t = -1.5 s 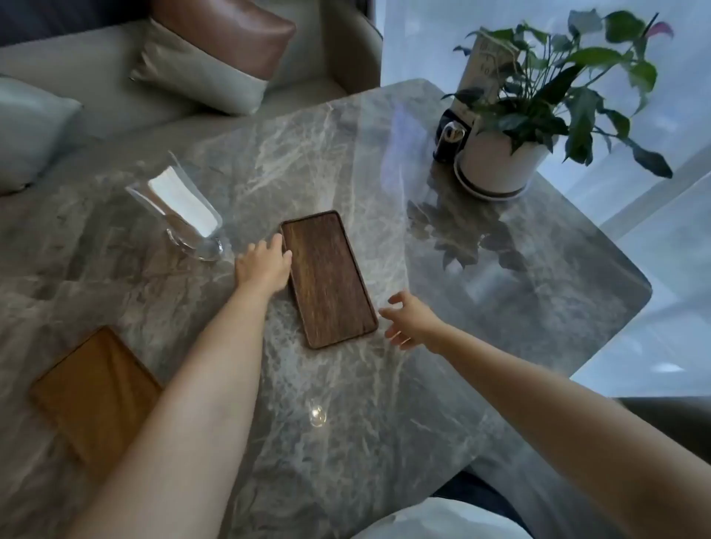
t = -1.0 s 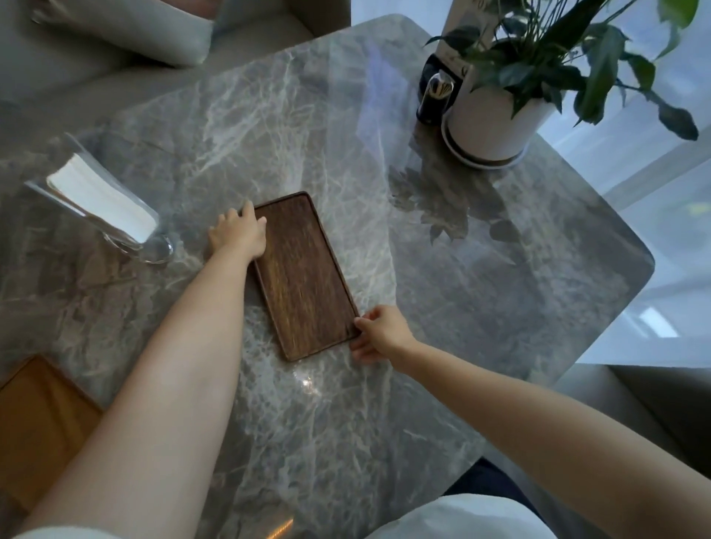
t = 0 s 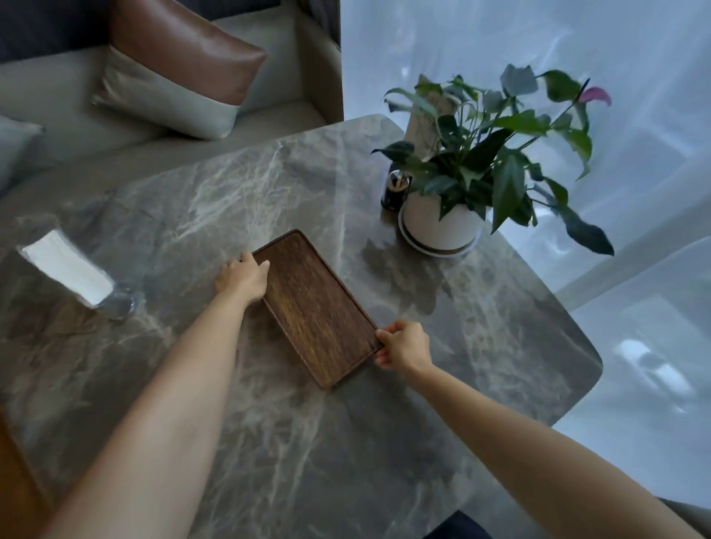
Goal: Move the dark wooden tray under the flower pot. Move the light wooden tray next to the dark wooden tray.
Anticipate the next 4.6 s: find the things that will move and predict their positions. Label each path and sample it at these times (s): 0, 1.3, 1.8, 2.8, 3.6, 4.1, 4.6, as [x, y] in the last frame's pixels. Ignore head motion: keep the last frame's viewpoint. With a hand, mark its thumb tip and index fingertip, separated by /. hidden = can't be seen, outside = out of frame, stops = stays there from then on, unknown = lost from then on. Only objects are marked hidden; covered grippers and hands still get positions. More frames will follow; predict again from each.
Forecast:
dark wooden tray: [317, 308] [392, 265] [388, 261] stops
light wooden tray: [16, 489] [16, 489] [16, 489] [16, 489] [3, 500] [34, 491] [154, 418]
left hand: [263, 261]/[240, 259] [349, 227]/[329, 215] [290, 258]/[273, 227] outside outside outside [70, 383]/[37, 398]
right hand: [380, 331]/[382, 336] [445, 287]/[449, 292] [390, 255]/[419, 224] outside [77, 533]/outside [104, 499]/[93, 519] [227, 424]/[228, 437]

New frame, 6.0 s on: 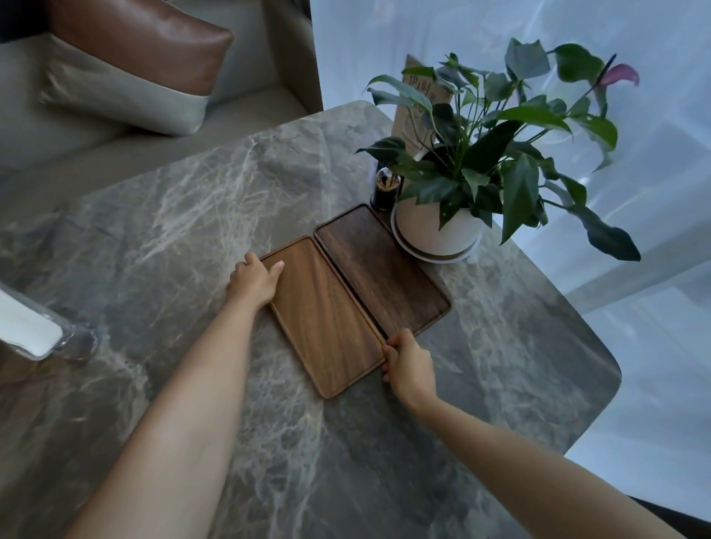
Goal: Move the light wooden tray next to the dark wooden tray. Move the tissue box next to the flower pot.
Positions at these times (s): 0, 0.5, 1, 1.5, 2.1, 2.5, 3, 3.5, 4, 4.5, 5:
clear tissue holder with white tissues: [31, 326] [31, 326] [31, 326] [31, 326] [31, 326] [28, 320] [97, 386] [205, 443] [349, 441] [533, 358] [607, 316]
left hand: [279, 261]/[248, 258] [282, 265]/[252, 257] [208, 286]/[184, 265] outside outside outside [37, 383]/[14, 359] [157, 456]/[124, 421] [317, 454]/[269, 418] [523, 347]/[474, 309] [619, 301]/[570, 263]
right hand: [388, 343]/[385, 348] [387, 335]/[391, 342] [317, 294]/[335, 290] [10, 329]/[39, 239] outside [23, 359]/outside [104, 432]/[83, 346] [230, 494]/[207, 407] [391, 492]/[380, 404] [576, 409]/[621, 336] [641, 366]/[687, 291]

